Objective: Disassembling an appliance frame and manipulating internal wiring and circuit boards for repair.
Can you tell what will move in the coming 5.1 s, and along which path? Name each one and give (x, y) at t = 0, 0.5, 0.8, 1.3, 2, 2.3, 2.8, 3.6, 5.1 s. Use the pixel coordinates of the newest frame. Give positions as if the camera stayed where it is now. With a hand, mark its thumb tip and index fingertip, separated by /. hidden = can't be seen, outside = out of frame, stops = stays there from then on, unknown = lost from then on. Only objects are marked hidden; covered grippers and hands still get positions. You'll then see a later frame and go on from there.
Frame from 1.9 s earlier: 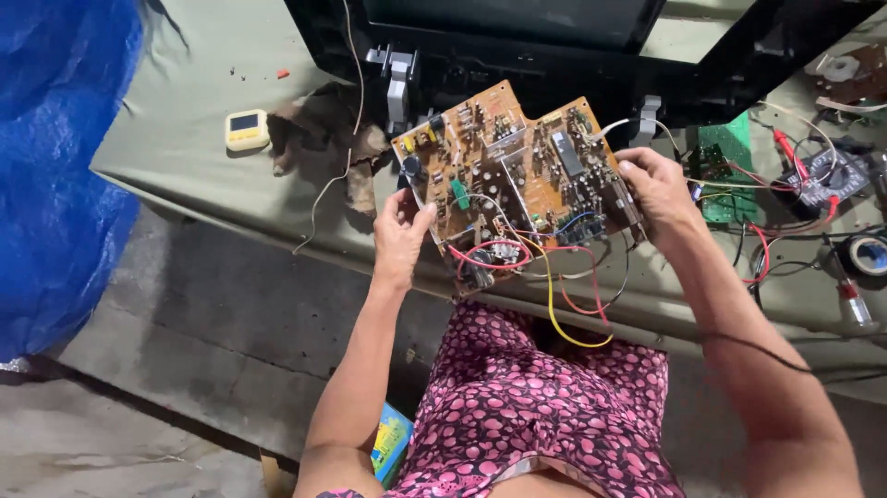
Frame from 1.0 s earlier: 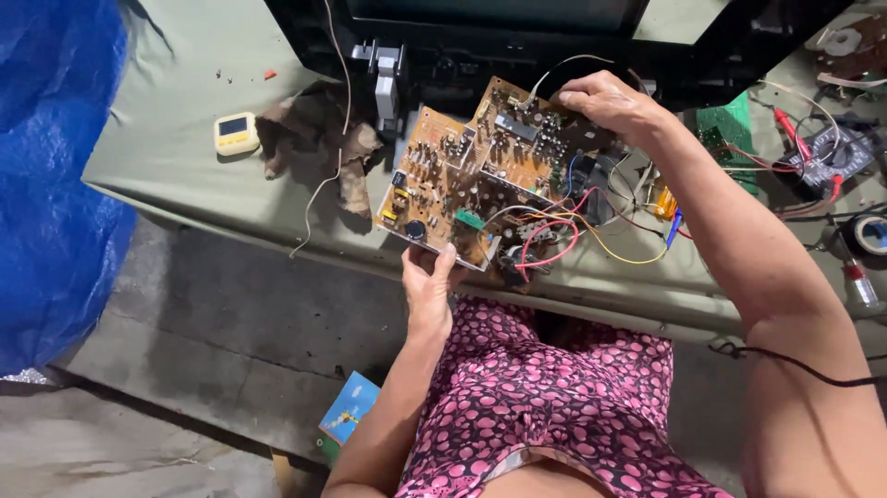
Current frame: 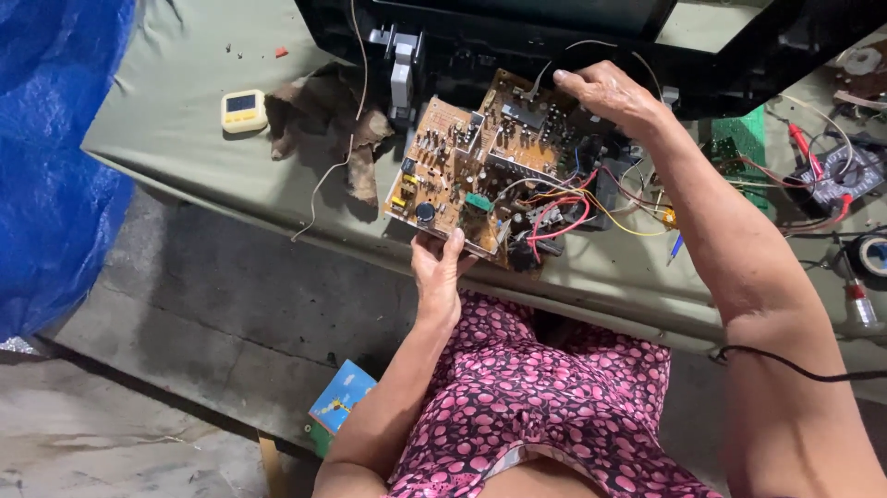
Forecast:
brown circuit board with wires: (499, 170) (502, 172) (513, 177) (519, 204) (518, 199) (520, 188) (530, 186) (519, 177) (514, 174)
left hand: (459, 237)/(440, 223) (443, 229)/(430, 206) (432, 202)/(406, 181) (446, 147)/(446, 144) (509, 99)/(498, 109) (526, 93)/(523, 91) (542, 99)/(531, 92) (352, 93)/(356, 72) (459, 265)/(450, 246)
right hand: (561, 75)/(589, 108) (591, 99)/(592, 106) (620, 140)/(613, 146) (610, 243)/(605, 239) (568, 299)/(552, 300) (557, 288)/(545, 292) (552, 278)/(519, 283) (540, 269)/(516, 275) (570, 252)/(569, 256)

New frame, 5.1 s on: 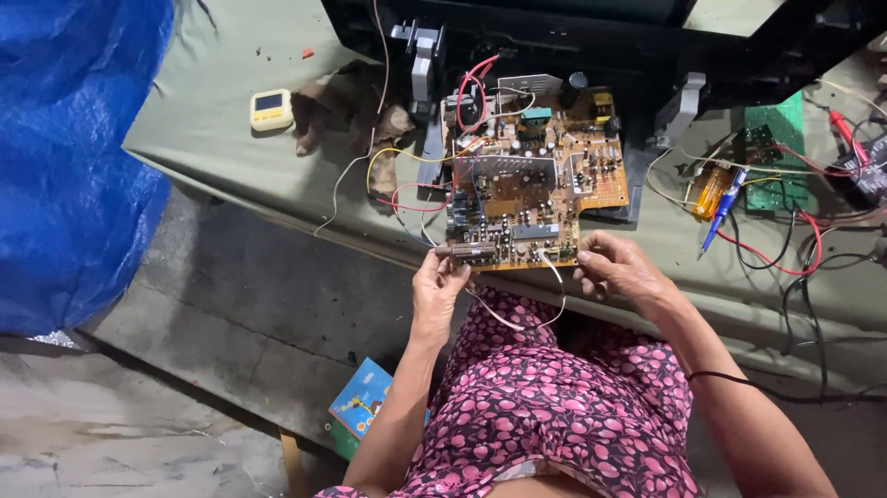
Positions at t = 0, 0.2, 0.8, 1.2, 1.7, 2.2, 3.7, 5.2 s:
left hand: (467, 268)/(458, 249) (465, 265)/(457, 243) (452, 248)/(444, 220) (449, 250)/(444, 222) (451, 251)/(446, 226) (450, 245)/(449, 232) (489, 57)/(487, 51) (493, 70)/(488, 73)
right hand: (581, 254)/(580, 258) (577, 256)/(576, 260) (562, 259)/(562, 262) (565, 256)/(563, 258) (568, 252)/(563, 255) (567, 253)/(560, 247) unknown

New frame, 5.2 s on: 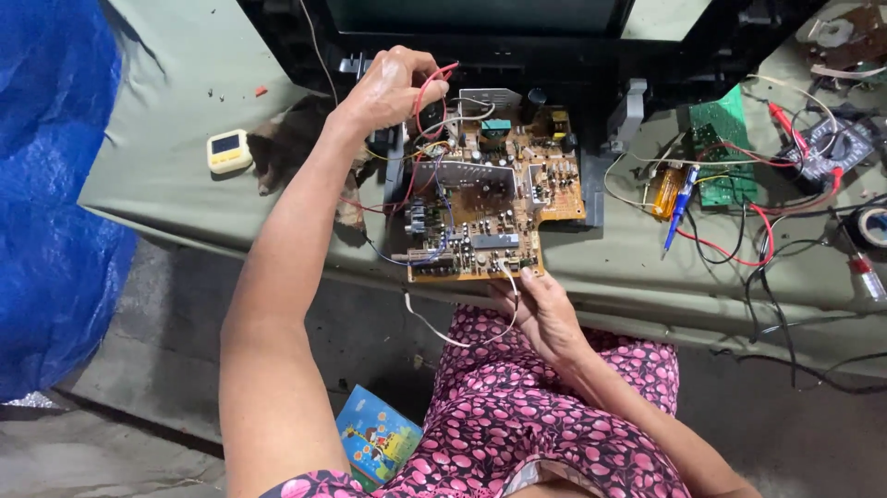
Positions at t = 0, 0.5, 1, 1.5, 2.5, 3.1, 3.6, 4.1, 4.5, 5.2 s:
brown circuit board with wires: (484, 187) (477, 201) (469, 219) (481, 191) (485, 185) (485, 165) (485, 165) (475, 167) stops
left hand: (438, 87)/(434, 90) (413, 115)/(412, 118) (373, 155)/(379, 148) (373, 193)/(378, 183) (382, 206)/(384, 204) (395, 190)/(395, 189) (396, 190)/(396, 190) (396, 198)/(393, 191) (399, 206)/(379, 188) (406, 217)/(384, 190)
right hand: (528, 272)/(519, 273) (544, 276)/(540, 282) (546, 274)/(537, 275) (578, 170)/(576, 177) (581, 155)/(575, 154) (574, 130)/(577, 149) (585, 128)/(578, 145) (610, 134)/(616, 118) (587, 238)/(594, 232) (569, 247)/(575, 245)

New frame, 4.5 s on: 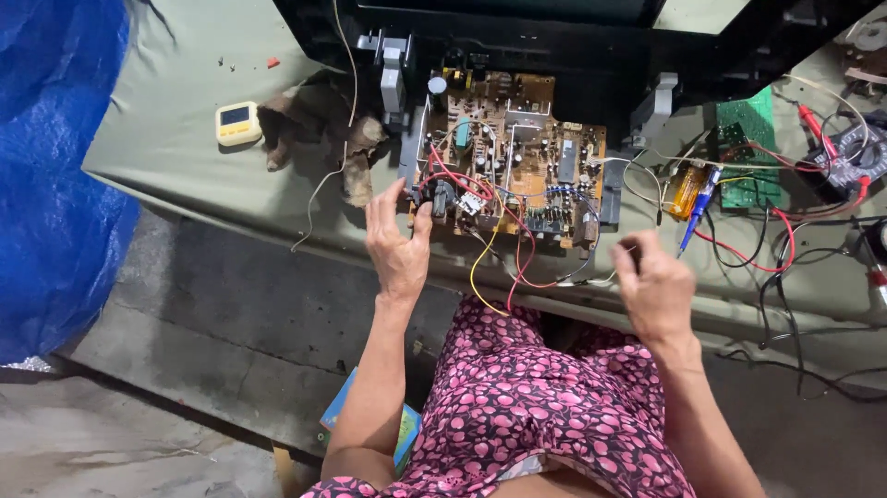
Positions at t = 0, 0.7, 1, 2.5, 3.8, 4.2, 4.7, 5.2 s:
brown circuit board with wires: (511, 159) (508, 159) (511, 165) (512, 162) (539, 173) (530, 163) stops
left hand: (428, 201)/(409, 181) (430, 211)/(411, 183) (434, 219)/(408, 185) (421, 223)/(408, 190) (374, 233)/(372, 217) (258, 164)/(185, 145) (272, 140)/(211, 128) (272, 141)/(211, 127)
right hand: (616, 247)/(624, 241) (594, 254)/(600, 252) (601, 254)/(604, 254) (621, 241)/(610, 242) (630, 245)/(618, 245) (619, 231)/(607, 231) stops

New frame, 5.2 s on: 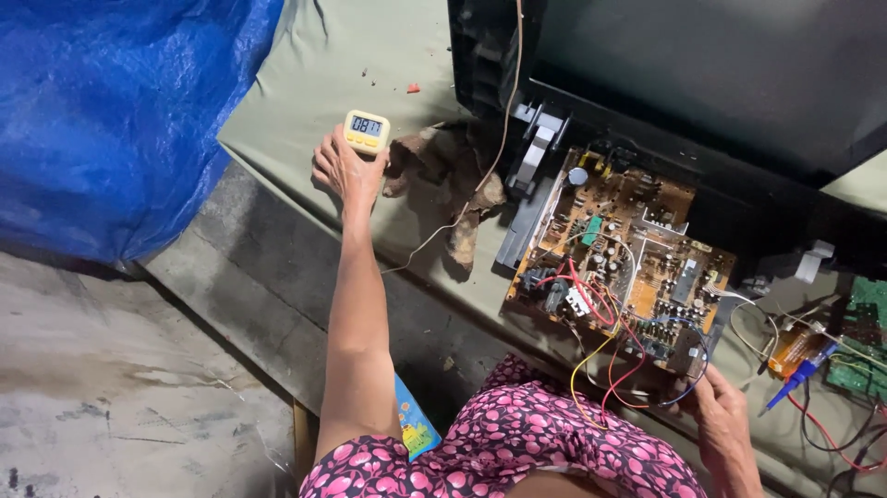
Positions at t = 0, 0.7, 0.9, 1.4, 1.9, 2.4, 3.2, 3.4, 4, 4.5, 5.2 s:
brown circuit board with wires: (619, 263) (613, 252) (608, 253) (616, 255) (616, 256) (613, 253) (603, 252) (603, 248) (606, 252) (605, 252) (609, 262)
left hand: (388, 155)/(341, 128) (404, 179)/(373, 155) (479, 262)/(470, 239) (509, 299)/(508, 268) (503, 296)/(506, 266) (500, 285)/(503, 266) (499, 281)/(503, 261) (497, 280)/(502, 258) (498, 280)/(502, 259) (489, 273)/(490, 255) (498, 277)/(502, 264)
right hand: (691, 368)/(674, 360) (675, 362)/(656, 368) (670, 362)/(653, 371) (673, 365)/(656, 365) (673, 366)/(657, 366) (670, 364)/(657, 364) (659, 358)/(651, 361) (658, 355)/(649, 357) (657, 363)/(646, 367) (661, 365)/(648, 367) (664, 365)/(653, 363)

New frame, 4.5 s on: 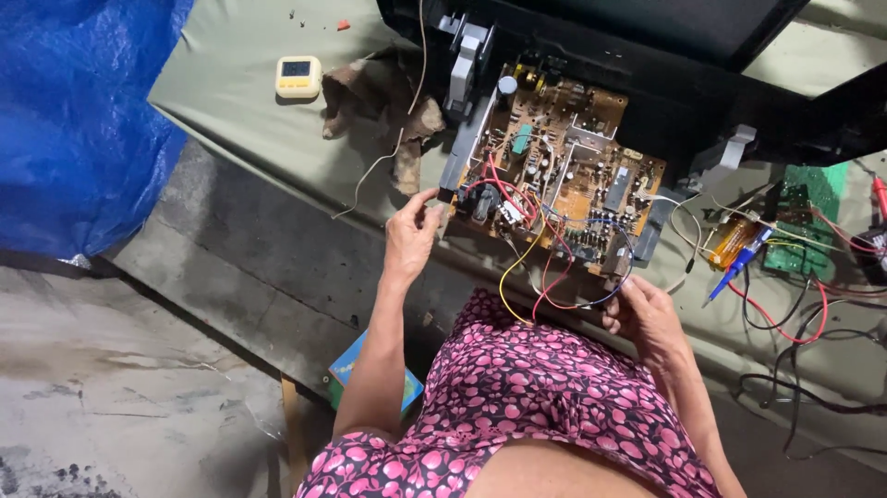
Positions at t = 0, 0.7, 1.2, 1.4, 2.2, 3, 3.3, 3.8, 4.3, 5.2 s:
brown circuit board with wires: (557, 173) (562, 182) (562, 174) (560, 175) (561, 179) (562, 176) (562, 173) (562, 172) (564, 165) (581, 163)
left hand: (442, 210)/(442, 192) (453, 214)/(457, 202) (453, 222)/(455, 200) (450, 219)/(451, 198) (446, 219)/(452, 215) (448, 218)/(453, 213) (447, 217)/(454, 212) (448, 215)/(454, 216) (447, 208)/(452, 206) (534, 295)/(549, 282)
right hand: (625, 279)/(614, 283) (626, 277)/(616, 278) (624, 274)/(612, 277) (629, 275)/(617, 277) (628, 273)/(614, 277) (630, 275)/(613, 274) (628, 275)/(612, 272) (627, 272)/(609, 272) (625, 269)/(610, 278) (766, 259)/(772, 251)

